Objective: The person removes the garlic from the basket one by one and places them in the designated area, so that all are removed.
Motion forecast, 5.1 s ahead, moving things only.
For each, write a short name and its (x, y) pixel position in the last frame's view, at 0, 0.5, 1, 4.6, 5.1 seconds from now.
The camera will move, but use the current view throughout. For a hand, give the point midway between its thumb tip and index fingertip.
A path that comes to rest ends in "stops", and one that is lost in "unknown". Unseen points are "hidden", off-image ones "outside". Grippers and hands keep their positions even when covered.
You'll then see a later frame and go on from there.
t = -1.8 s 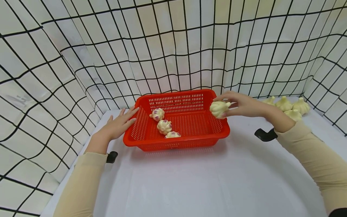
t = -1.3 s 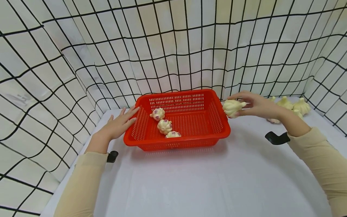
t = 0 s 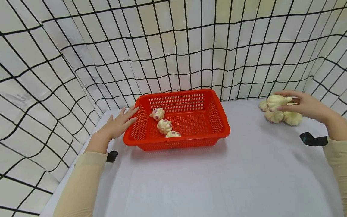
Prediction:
white garlic bulb: (276, 102) (287, 102) (303, 102) hidden (311, 117)
right hand: (267, 101) (279, 98) (298, 96) unknown

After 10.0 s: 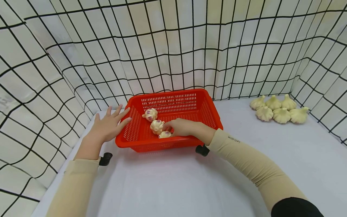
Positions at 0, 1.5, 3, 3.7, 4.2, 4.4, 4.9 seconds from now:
purple-streaked garlic bulb: (165, 135) (167, 132) (164, 133) (167, 132) (170, 127) (174, 124) (180, 121)
right hand: (159, 135) (160, 131) (155, 133) (158, 132) (162, 127) (166, 124) (172, 121)

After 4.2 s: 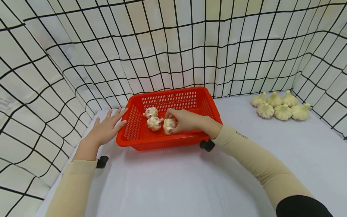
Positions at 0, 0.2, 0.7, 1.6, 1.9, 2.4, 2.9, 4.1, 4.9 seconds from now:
purple-streaked garlic bulb: (170, 126) (173, 123) (179, 120) (198, 111) (209, 109) (233, 108) (254, 117) (276, 120) (279, 124)
right hand: (162, 126) (165, 123) (172, 119) (192, 110) (203, 109) (225, 109) (244, 115) (264, 118) (267, 123)

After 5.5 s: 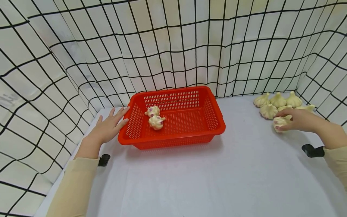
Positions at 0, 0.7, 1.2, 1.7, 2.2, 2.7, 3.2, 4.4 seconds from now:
right hand: (268, 123) (265, 122) (265, 122) (268, 117) (262, 106) (240, 95) (212, 90) (160, 97)

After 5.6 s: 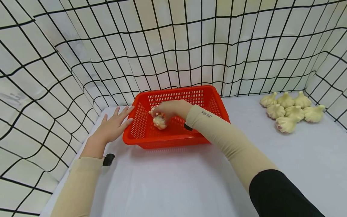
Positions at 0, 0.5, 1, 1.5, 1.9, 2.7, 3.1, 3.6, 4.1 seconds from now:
purple-streaked garlic bulb: (160, 122) (161, 122) (165, 117) (169, 114) (173, 112) (184, 103) (191, 101) (201, 100) (213, 100)
right hand: (152, 121) (153, 122) (158, 116) (162, 113) (166, 111) (177, 104) (185, 102) (195, 101) (207, 101)

